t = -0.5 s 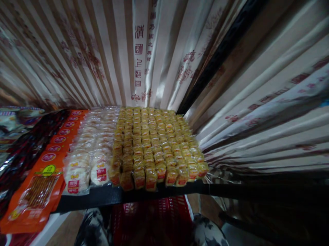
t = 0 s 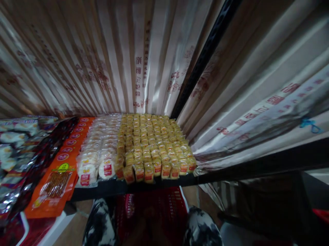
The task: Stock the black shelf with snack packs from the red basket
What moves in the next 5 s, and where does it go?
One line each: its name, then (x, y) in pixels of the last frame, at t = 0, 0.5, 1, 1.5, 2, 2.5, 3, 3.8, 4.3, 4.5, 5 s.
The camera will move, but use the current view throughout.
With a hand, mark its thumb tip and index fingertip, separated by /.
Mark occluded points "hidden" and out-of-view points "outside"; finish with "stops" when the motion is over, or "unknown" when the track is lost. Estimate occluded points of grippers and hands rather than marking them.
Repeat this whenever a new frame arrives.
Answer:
small yellow snack pack with red label: hidden (145, 210) (125, 207) (112, 181) (118, 177) (119, 176) (121, 176) (122, 172) (121, 173) (122, 171) (121, 173)

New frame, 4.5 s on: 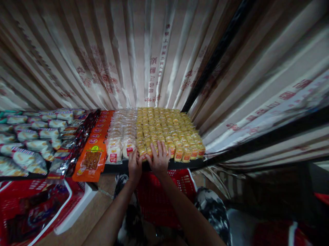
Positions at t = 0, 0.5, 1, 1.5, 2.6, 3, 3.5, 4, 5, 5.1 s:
left hand: (141, 155)/(139, 149) (142, 156)/(138, 149) (142, 156)/(138, 149) (142, 156)/(138, 149) (142, 160)/(133, 150) (150, 157)/(142, 146) (158, 155)/(146, 144) stops
right hand: (147, 155)/(151, 145) (156, 159)/(156, 148) (162, 163)/(164, 158) (156, 159)/(160, 156) (155, 157)/(160, 156) (156, 158)/(160, 155) (161, 159)/(160, 156) (167, 165)/(165, 159) (136, 136)/(135, 136) (136, 134)/(134, 132)

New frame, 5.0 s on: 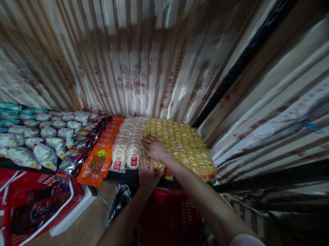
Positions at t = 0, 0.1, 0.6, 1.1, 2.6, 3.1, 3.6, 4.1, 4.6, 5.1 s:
left hand: (161, 168)/(152, 156) (161, 169)/(152, 156) (161, 169)/(152, 155) (160, 169)/(150, 156) (159, 170)/(151, 157) (160, 183)/(164, 175) (164, 190)/(171, 181) (164, 189)/(171, 181) (165, 190)/(171, 182) (174, 190)/(180, 183)
right hand: (142, 146)/(141, 145) (142, 144)/(140, 141) (142, 141)/(140, 139) (165, 184)/(160, 173) (169, 186)/(167, 173) (172, 189)/(169, 177) (176, 189)/(168, 177) (181, 168)/(176, 161) (179, 165)/(176, 162) (181, 165)/(177, 163)

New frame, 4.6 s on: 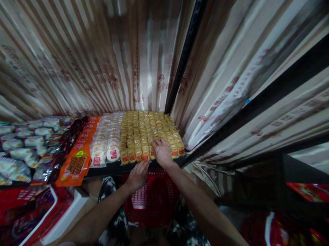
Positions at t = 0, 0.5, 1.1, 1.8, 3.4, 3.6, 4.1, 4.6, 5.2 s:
left hand: (144, 172)/(149, 163) (152, 170)/(157, 162) (153, 166)/(156, 157) (153, 165)/(156, 156) (154, 165)/(157, 155) (154, 165)/(157, 155) (153, 166)/(156, 156) (151, 167)/(155, 160) (153, 172)/(159, 164)
right hand: (153, 147)/(151, 146) (154, 147)/(151, 146) (152, 139)/(150, 136) (148, 132)/(148, 133) (144, 120)/(145, 123) (144, 121)/(144, 121) (163, 162)/(159, 155) (164, 166)/(159, 156) (171, 171)/(167, 161)

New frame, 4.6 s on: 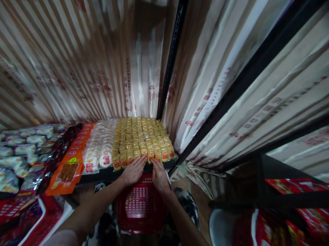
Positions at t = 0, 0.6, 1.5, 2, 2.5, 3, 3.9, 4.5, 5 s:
left hand: (143, 170)/(146, 163) (145, 174)/(150, 166) (155, 174)/(158, 165) (157, 172)/(160, 166) (157, 170)/(160, 163) stops
right hand: (155, 168)/(150, 158) (161, 173)/(157, 163) (161, 168)/(158, 157) (160, 157)/(156, 148) (150, 136)/(150, 137) (150, 133)/(149, 134) (148, 127)/(148, 129) (145, 122)/(147, 124) (143, 119)/(144, 122)

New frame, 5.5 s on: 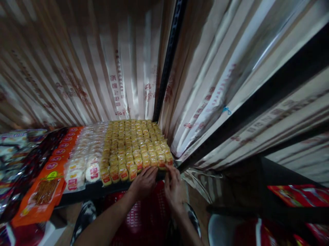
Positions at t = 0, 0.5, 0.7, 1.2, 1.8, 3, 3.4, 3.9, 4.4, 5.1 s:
left hand: (155, 182)/(159, 173) (153, 184)/(158, 176) (157, 185)/(162, 176) (162, 184)/(166, 174) (161, 182)/(166, 172) unknown
right hand: (167, 174)/(165, 165) (166, 178)/(161, 164) (166, 177)/(162, 164) (165, 172)/(168, 159) (164, 163)/(168, 155) (162, 162)/(170, 153) (160, 139)/(163, 136) (156, 136)/(159, 131) (151, 134)/(156, 129) (146, 131)/(149, 125)

